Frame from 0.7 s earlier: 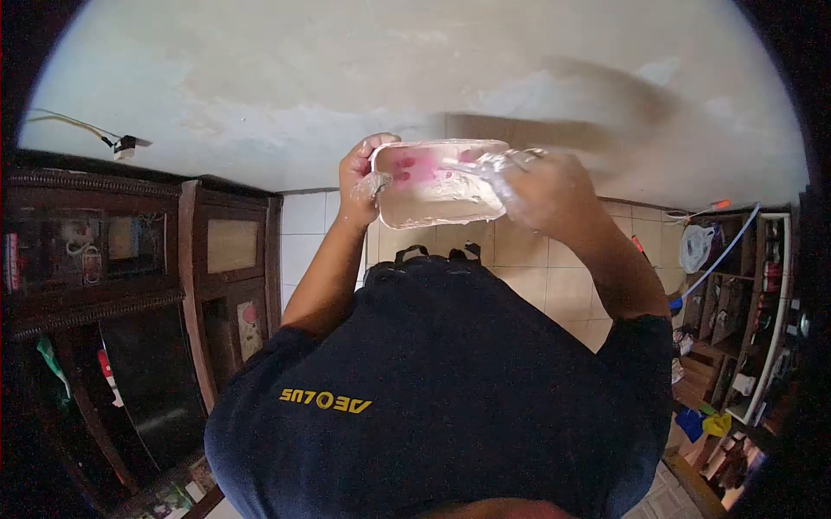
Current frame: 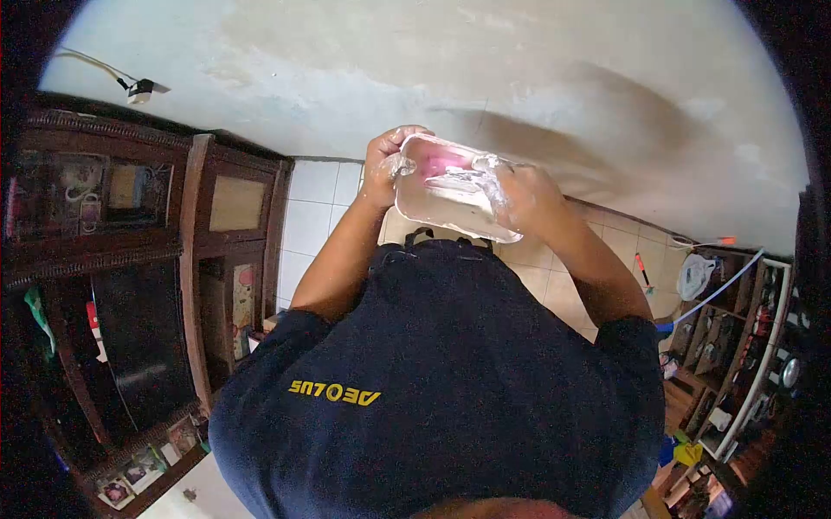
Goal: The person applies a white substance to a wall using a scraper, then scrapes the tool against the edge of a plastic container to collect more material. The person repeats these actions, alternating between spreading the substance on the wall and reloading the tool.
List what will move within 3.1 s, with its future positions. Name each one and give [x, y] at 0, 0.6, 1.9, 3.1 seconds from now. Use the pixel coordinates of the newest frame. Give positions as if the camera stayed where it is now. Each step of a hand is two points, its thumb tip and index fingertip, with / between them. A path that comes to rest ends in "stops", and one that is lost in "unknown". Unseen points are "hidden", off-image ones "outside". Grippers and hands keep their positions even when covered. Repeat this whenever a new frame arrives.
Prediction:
rectangular plastic container: [454, 189] [453, 192] [336, 194] [359, 177]
putty-covered scraper: [473, 180] [469, 180] [361, 192] [367, 170]
left hand: [411, 157]/[429, 138] [407, 153]/[426, 143] [296, 161]/[320, 147] [314, 162]/[333, 140]
right hand: [499, 199]/[496, 175] [485, 188]/[484, 166] [378, 193]/[381, 177] [385, 170]/[386, 159]

